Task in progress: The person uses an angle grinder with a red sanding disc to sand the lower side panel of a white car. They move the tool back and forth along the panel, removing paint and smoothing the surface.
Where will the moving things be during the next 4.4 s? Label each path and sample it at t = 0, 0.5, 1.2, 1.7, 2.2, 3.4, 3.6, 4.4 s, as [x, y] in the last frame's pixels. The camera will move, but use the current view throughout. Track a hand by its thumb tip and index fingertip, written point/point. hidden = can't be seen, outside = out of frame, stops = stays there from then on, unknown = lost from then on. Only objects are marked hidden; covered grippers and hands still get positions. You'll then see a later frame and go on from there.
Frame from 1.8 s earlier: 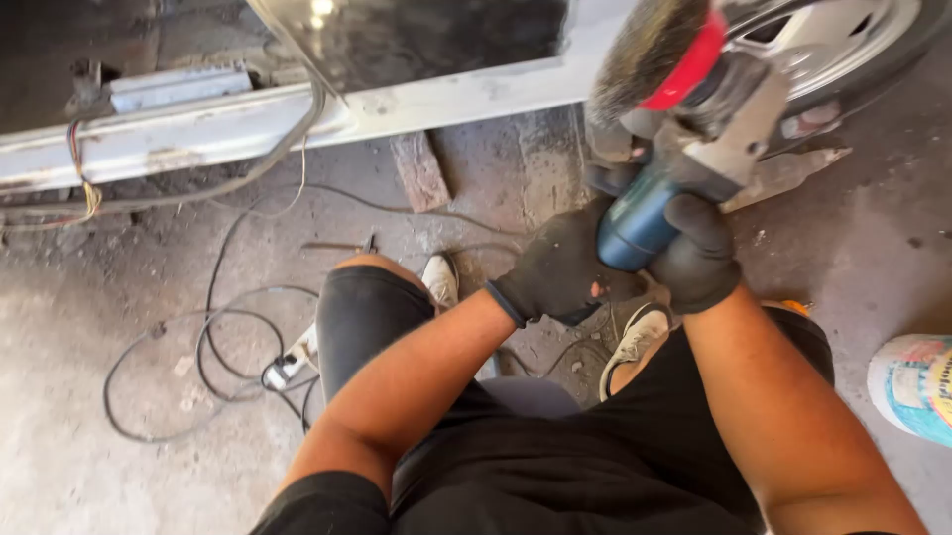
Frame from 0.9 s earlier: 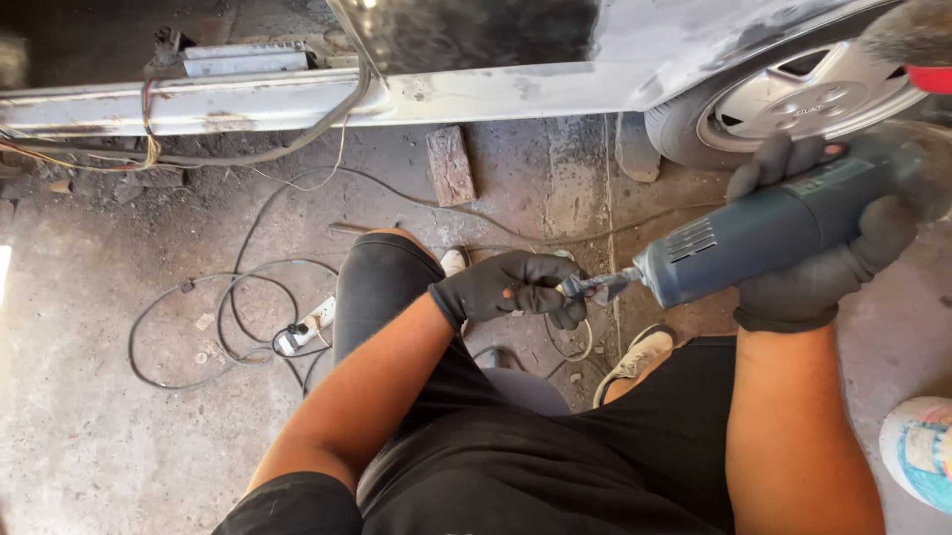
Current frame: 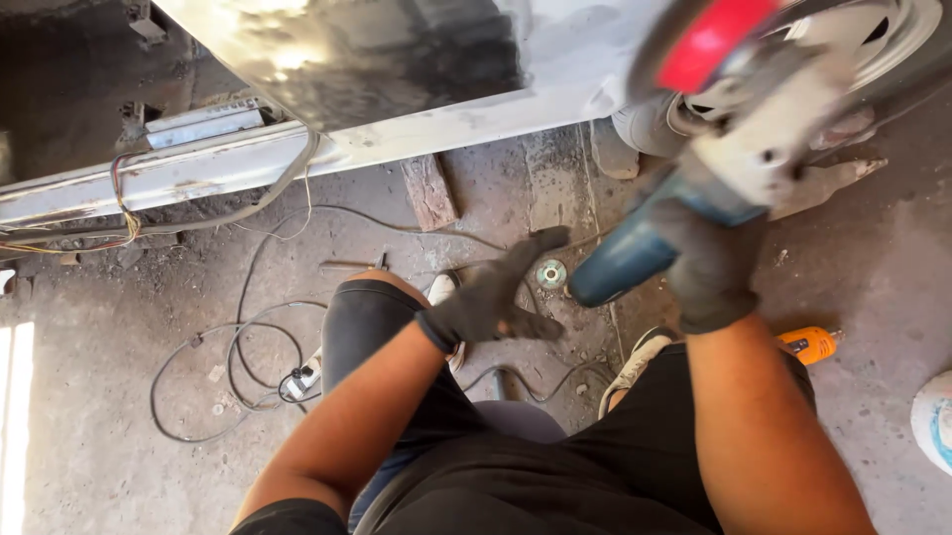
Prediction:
blue angle grinder with red disc: [717, 166] [528, 120] [519, 109] [526, 94] [539, 83] [556, 72] [560, 70] [546, 78]
left hand: [555, 341]/[564, 235] [548, 274]/[518, 218] [551, 255]/[517, 217] [550, 243]/[523, 200] [559, 228]/[535, 186] [555, 209]/[549, 176] [554, 207]/[553, 173] [547, 225]/[529, 179]
right hand: [653, 212]/[688, 152] [486, 192]/[511, 139] [490, 175]/[509, 111] [489, 166]/[516, 95] [500, 154]/[523, 76] [507, 150]/[535, 73] [514, 143]/[540, 64] [511, 156]/[533, 91]

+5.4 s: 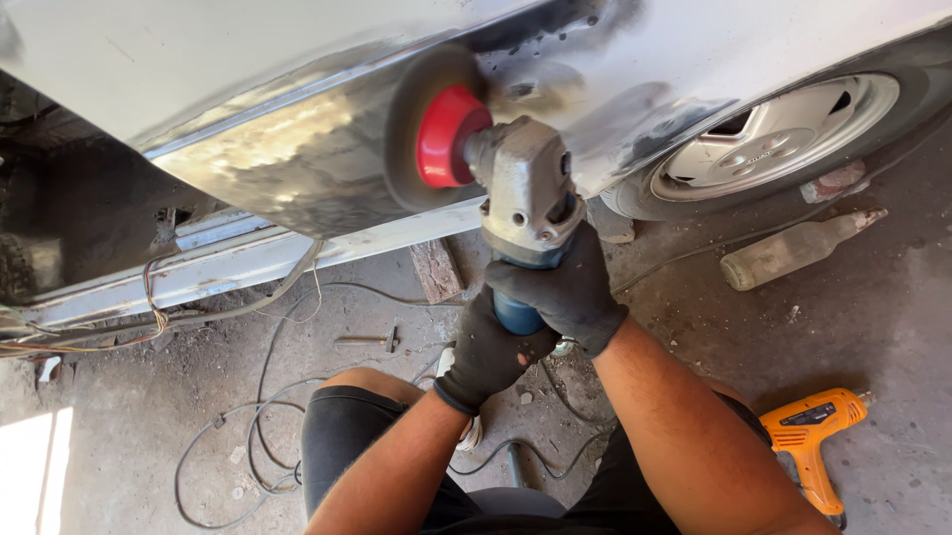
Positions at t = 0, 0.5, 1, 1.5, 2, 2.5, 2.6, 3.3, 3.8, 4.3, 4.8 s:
blue angle grinder with red disc: [522, 201] [537, 197] [521, 200] [535, 195] [542, 195] [543, 197] [546, 194] [546, 195] [520, 200] [526, 194] [514, 194]
left hand: [559, 328]/[520, 282] [564, 322]/[530, 284] [558, 330]/[523, 288] [569, 330]/[532, 282] [571, 334]/[536, 279] [572, 328]/[538, 281] [560, 317]/[540, 278] [573, 330]/[539, 291] [546, 324]/[519, 294] [554, 318]/[535, 274] [557, 335]/[518, 286]
right hand: [482, 272]/[501, 210] [490, 268]/[515, 198] [479, 274]/[498, 203] [496, 265]/[514, 205] [497, 264]/[515, 205] [496, 266]/[514, 207] [500, 269]/[521, 207] [507, 260]/[526, 204] [486, 270]/[500, 217] [492, 266]/[506, 210] [477, 263]/[496, 199]

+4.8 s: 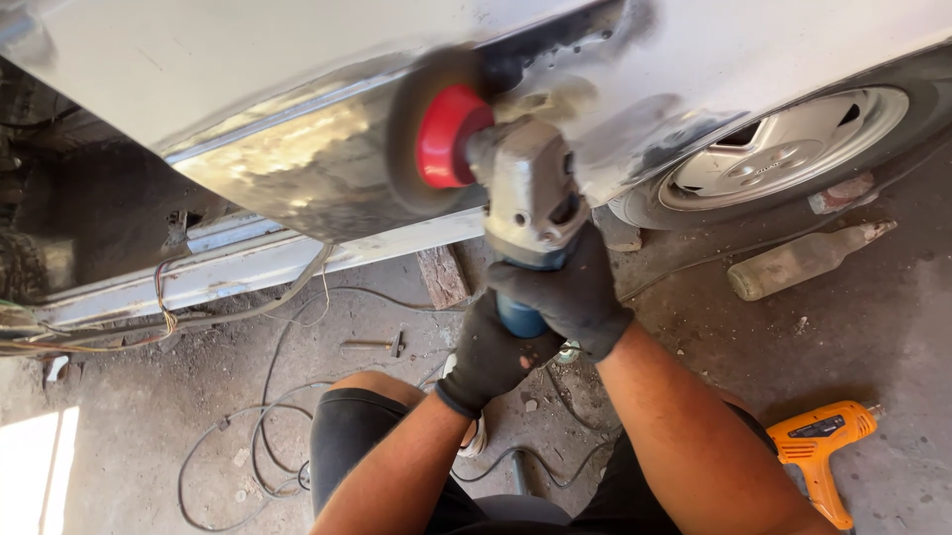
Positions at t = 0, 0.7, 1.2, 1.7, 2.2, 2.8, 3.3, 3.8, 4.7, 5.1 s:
blue angle grinder with red disc: [525, 202] [499, 216] [499, 221] [509, 218] [528, 214] [501, 226] [515, 221] [533, 216] [523, 216] [502, 224]
left hand: [565, 342]/[527, 293] [545, 344]/[510, 308] [541, 337]/[512, 303] [549, 338]/[518, 296] [557, 340]/[526, 291] [549, 349]/[520, 307] [526, 333]/[522, 302] [571, 357]/[542, 299] [557, 345]/[528, 308] [547, 348]/[517, 303]
right hand: [488, 269]/[508, 207] [473, 289]/[485, 228] [475, 291]/[484, 234] [478, 286]/[491, 224] [495, 283]/[513, 218] [474, 296]/[484, 235] [473, 288]/[495, 215] [498, 284]/[515, 220] [487, 281]/[501, 221] [474, 289]/[486, 228]

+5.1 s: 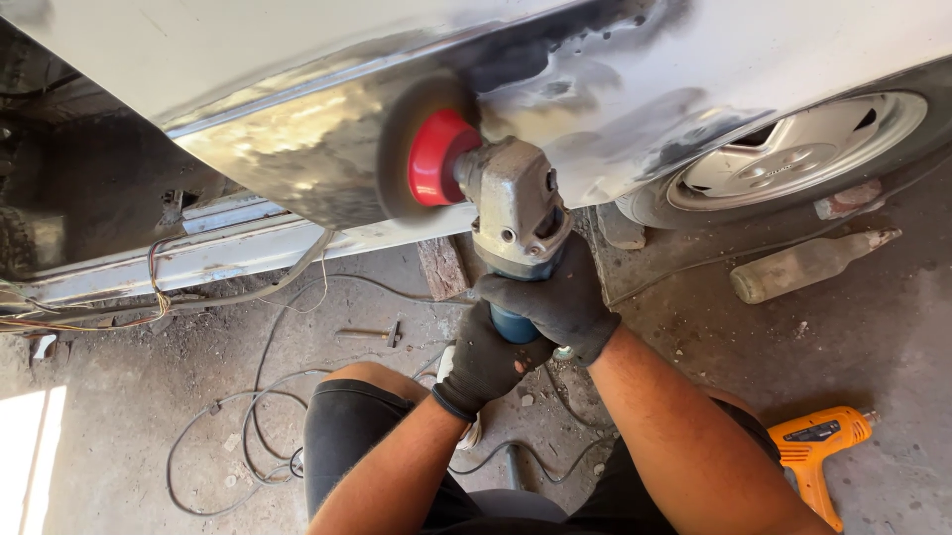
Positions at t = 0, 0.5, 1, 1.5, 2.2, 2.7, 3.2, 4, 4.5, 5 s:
blue angle grinder with red disc: [512, 217] [526, 219] [545, 216] [570, 208] [563, 212] [530, 222] [530, 224] [546, 222] [553, 220] [564, 218]
left hand: [552, 345]/[522, 299] [563, 346]/[537, 287] [581, 352]/[544, 289] [602, 337]/[564, 296] [590, 339]/[555, 295] [571, 342]/[534, 303] [568, 345]/[532, 310] [581, 347]/[543, 299] [584, 343]/[548, 305] [589, 340]/[558, 307]
right hand: [483, 283]/[497, 221] [488, 288]/[506, 222] [502, 281]/[527, 214] [522, 275]/[543, 216] [513, 279]/[541, 214] [498, 290]/[516, 232] [488, 288]/[508, 221] [508, 286]/[526, 225] [511, 286]/[533, 222] [523, 284]/[544, 226]

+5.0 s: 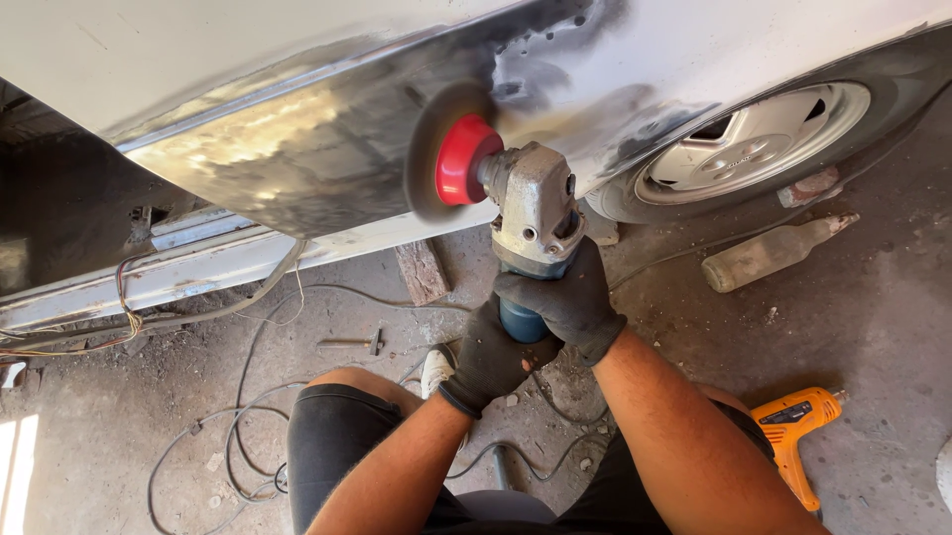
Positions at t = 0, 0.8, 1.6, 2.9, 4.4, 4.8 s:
blue angle grinder with red disc: [531, 215] [546, 205] [540, 193] [536, 207] [487, 229] [495, 225]
left hand: [561, 335]/[530, 303] [571, 330]/[540, 297] [573, 321]/[542, 287] [560, 339]/[529, 306] [525, 323]/[500, 298] [534, 334]/[505, 295]
right hand: [493, 282]/[512, 225] [506, 260]/[531, 199] [492, 265]/[516, 198] [499, 277]/[517, 221] [457, 295]/[471, 236] [466, 293]/[482, 231]

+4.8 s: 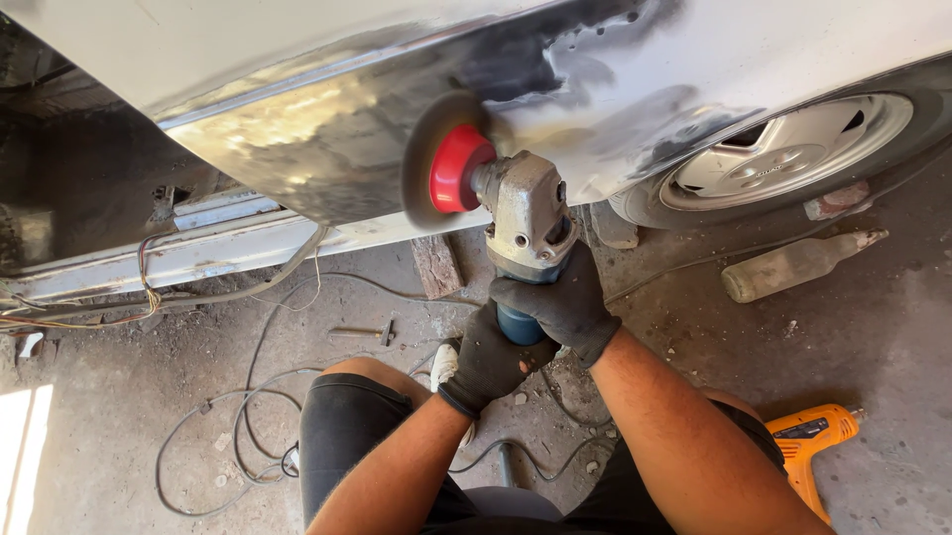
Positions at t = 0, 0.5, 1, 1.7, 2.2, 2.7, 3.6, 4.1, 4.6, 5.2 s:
blue angle grinder with red disc: [524, 223] [533, 222] [541, 223] [559, 220] [573, 217] [574, 218] [528, 225] [515, 229] [533, 227] [555, 225]
left hand: [558, 334]/[529, 293] [572, 341]/[537, 303] [579, 356]/[544, 301] [587, 340]/[553, 312] [597, 342]/[563, 307] [594, 344]/[561, 307] [567, 346]/[531, 299] [556, 347]/[523, 309] [558, 343]/[543, 318] [589, 341]/[556, 313]
right hand: [491, 289]/[510, 228] [494, 286]/[516, 227] [499, 288]/[524, 223] [517, 284]/[540, 229] [531, 279]/[558, 223] [531, 282]/[559, 224] [495, 287]/[512, 231] [481, 293]/[501, 232] [494, 289]/[517, 222] [514, 286]/[536, 226]

